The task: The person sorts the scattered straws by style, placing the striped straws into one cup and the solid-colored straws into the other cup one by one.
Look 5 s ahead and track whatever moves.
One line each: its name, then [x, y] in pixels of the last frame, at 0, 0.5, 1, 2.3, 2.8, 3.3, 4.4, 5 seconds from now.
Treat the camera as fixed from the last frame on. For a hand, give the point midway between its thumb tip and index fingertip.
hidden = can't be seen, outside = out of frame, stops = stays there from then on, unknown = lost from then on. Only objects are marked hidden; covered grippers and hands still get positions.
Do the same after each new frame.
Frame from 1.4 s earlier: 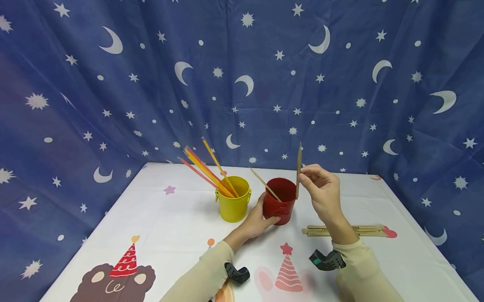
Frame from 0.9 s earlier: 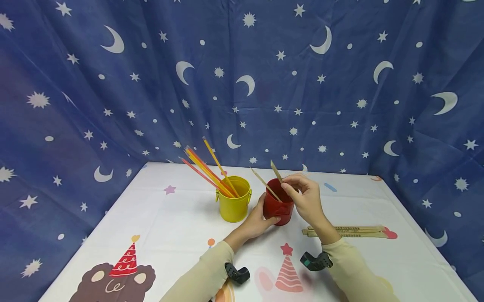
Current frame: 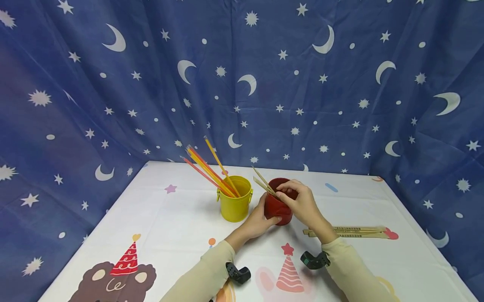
straw in brown paper wrapper: [349, 227] [349, 227] [349, 227] [349, 227] [349, 227] [345, 228] [341, 225] [340, 211]
right hand: [276, 191] [287, 185] [294, 183] [322, 202] [332, 223] [335, 227] [334, 226] [336, 212]

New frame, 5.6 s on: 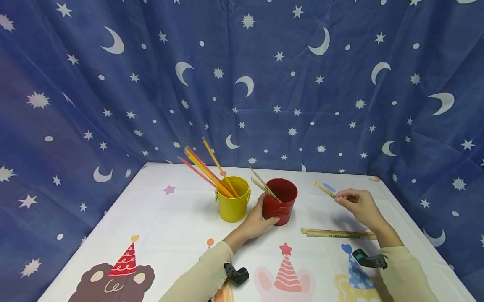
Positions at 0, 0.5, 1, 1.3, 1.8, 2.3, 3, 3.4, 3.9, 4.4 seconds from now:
straw in brown paper wrapper: [335, 197] [335, 193] [326, 180] [316, 171] [310, 168] [282, 180] [270, 194] stops
right hand: [334, 198] [333, 191] [322, 179] [315, 171] [307, 171] [281, 183] [269, 196] [272, 193] [282, 186] [289, 181]

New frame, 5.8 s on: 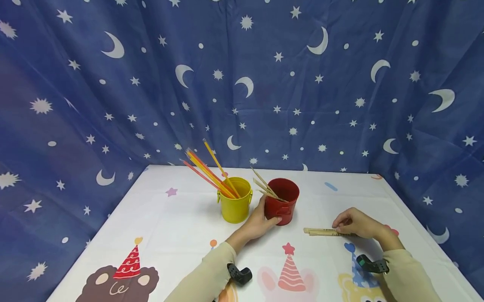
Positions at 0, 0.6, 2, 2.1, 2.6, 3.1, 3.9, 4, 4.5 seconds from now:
straw in brown paper wrapper: [340, 231] [338, 230] [341, 215] [341, 214] [342, 211] [340, 208] [326, 178] [320, 174] [311, 156]
right hand: [333, 229] [334, 231] [338, 215] [338, 214] [339, 212] [337, 208] [323, 178] [317, 174] [310, 157]

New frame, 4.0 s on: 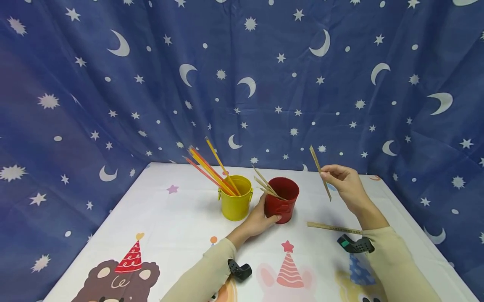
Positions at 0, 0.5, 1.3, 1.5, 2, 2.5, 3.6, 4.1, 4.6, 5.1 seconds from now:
straw in brown paper wrapper: [321, 173] [312, 155] [276, 172] [273, 175] [265, 181] stops
straw in brown paper wrapper: [347, 230] [347, 230] [347, 230] [347, 230] [347, 230] [347, 230] [347, 230] [340, 227] [339, 226] [339, 221]
right hand: [318, 174] [310, 156] [276, 172] [272, 174] [269, 174] [283, 174] [330, 221] [333, 228] [335, 230] [335, 223]

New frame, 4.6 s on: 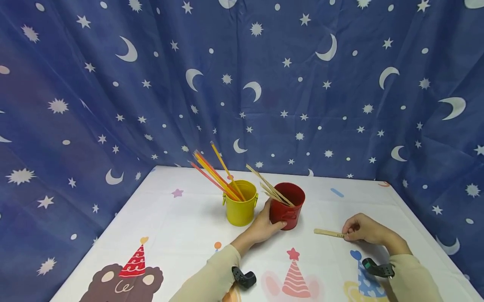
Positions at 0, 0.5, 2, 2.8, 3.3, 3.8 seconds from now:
straw in brown paper wrapper: [348, 237] [348, 230] [342, 207] [333, 188] [316, 172] [310, 172]
right hand: [343, 237] [342, 230] [336, 206] [326, 187] [311, 172] [306, 173]

